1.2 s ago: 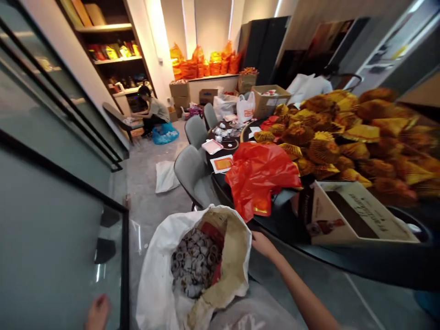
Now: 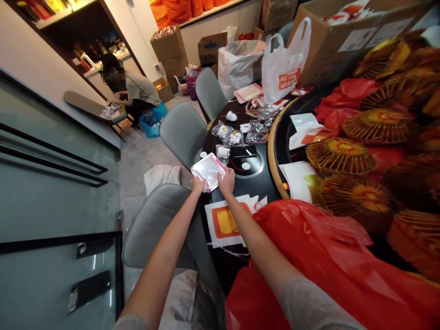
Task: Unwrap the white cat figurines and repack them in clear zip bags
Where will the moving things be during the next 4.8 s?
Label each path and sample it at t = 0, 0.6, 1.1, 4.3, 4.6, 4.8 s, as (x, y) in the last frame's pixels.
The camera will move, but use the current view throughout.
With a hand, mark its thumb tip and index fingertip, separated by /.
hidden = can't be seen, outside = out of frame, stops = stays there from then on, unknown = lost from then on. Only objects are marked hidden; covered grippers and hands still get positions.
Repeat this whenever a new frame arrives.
right hand: (220, 172)/(224, 166) (222, 172)/(218, 170) (219, 161)/(213, 158) unknown

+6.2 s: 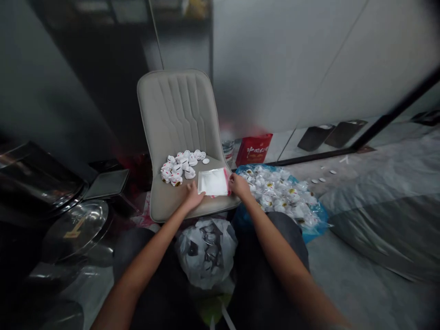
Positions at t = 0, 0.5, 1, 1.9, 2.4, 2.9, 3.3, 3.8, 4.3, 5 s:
single clear plastic bag: hidden hidden (218, 166) (197, 186) (197, 190) (199, 195) (197, 203) (199, 194) (202, 195) (202, 189)
white cat figurine: (190, 172) (190, 172) (190, 172) (190, 172) (190, 172) (190, 172) (192, 172) (221, 168) (212, 197) (208, 192)
right hand: (232, 182)/(231, 180) (233, 179)/(232, 181) (225, 173)/(224, 175) (199, 193)/(199, 185) (204, 184)/(203, 178) (196, 177)/(196, 170) (190, 175)/(193, 165) (219, 169)/(227, 164) (211, 191)/(213, 190) (207, 190)/(212, 183)

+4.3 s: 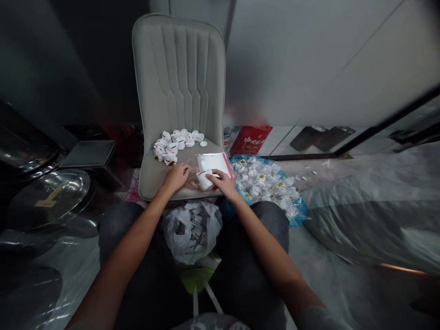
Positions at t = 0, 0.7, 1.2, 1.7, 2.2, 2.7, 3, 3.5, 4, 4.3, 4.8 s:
single clear plastic bag: (195, 178) (197, 172) (189, 160) (191, 154) (195, 158) (193, 160) (195, 163) (195, 164) (194, 161) (191, 162) (188, 167)
white cat figurine: (206, 181) (202, 175) (200, 172) (197, 168) (198, 169) (197, 170) (199, 170) (198, 168) (195, 166) (193, 168) (188, 169)
left hand: (189, 169)/(192, 171) (194, 167)/(195, 165) (193, 169)/(192, 166) (199, 177)/(190, 163) (199, 177)/(190, 163) (199, 180)/(190, 165) (196, 176)/(190, 170) (196, 175)/(194, 173) (198, 172)/(189, 164) (194, 172)/(189, 169) (192, 179)/(187, 174)
right hand: (206, 175)/(208, 174) (201, 173)/(206, 166) (202, 169)/(204, 164) (198, 175)/(201, 161) (197, 180)/(202, 160) (196, 179)/(202, 161) (195, 179)/(201, 157) (198, 175)/(201, 155) (194, 172)/(197, 159) (193, 174)/(191, 162) (189, 174)/(191, 163)

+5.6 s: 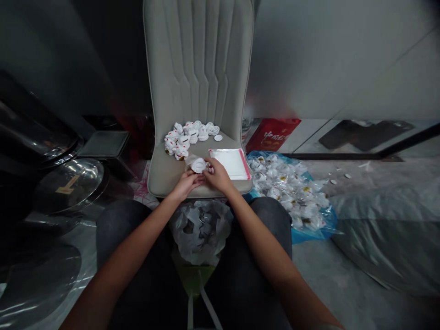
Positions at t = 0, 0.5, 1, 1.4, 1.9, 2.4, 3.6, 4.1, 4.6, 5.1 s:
left hand: (201, 175)/(200, 171) (202, 176)/(202, 174) (199, 172)/(204, 175) (190, 171)/(193, 187) (198, 173)/(196, 181) (194, 175)/(194, 178) (200, 172)/(200, 174) (201, 175)/(199, 177) stops
right hand: (204, 170)/(201, 159) (201, 167)/(199, 158) (194, 167)/(188, 159) (199, 166)/(194, 158) (199, 182)/(194, 181) (194, 183)/(193, 181) (200, 179)/(197, 178) stops

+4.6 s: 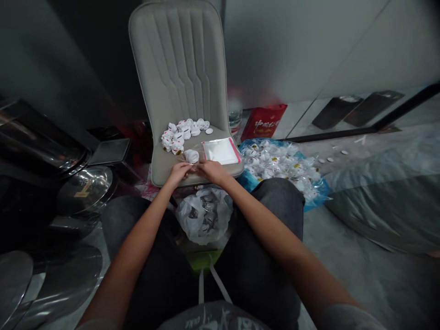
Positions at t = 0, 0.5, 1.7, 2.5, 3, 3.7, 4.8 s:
left hand: (194, 164)/(193, 166) (196, 165)/(194, 168) (196, 166)/(195, 169) (195, 169)/(195, 171) (196, 169)/(196, 172) (195, 169)/(194, 171) (185, 159)/(186, 158)
right hand: (198, 170)/(197, 169) (196, 171)/(195, 170) (196, 172)/(194, 172) (196, 175)/(193, 174) (195, 175)/(195, 176) (240, 144)/(245, 147) (208, 154)/(208, 155)

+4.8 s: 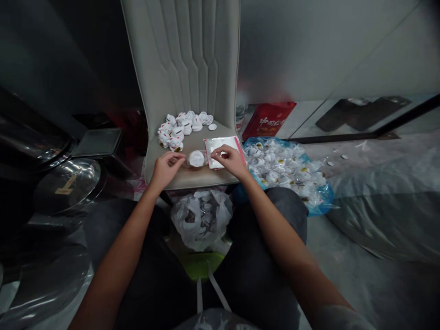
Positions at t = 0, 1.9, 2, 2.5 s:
white cat figurine: (197, 159) (206, 165) stops

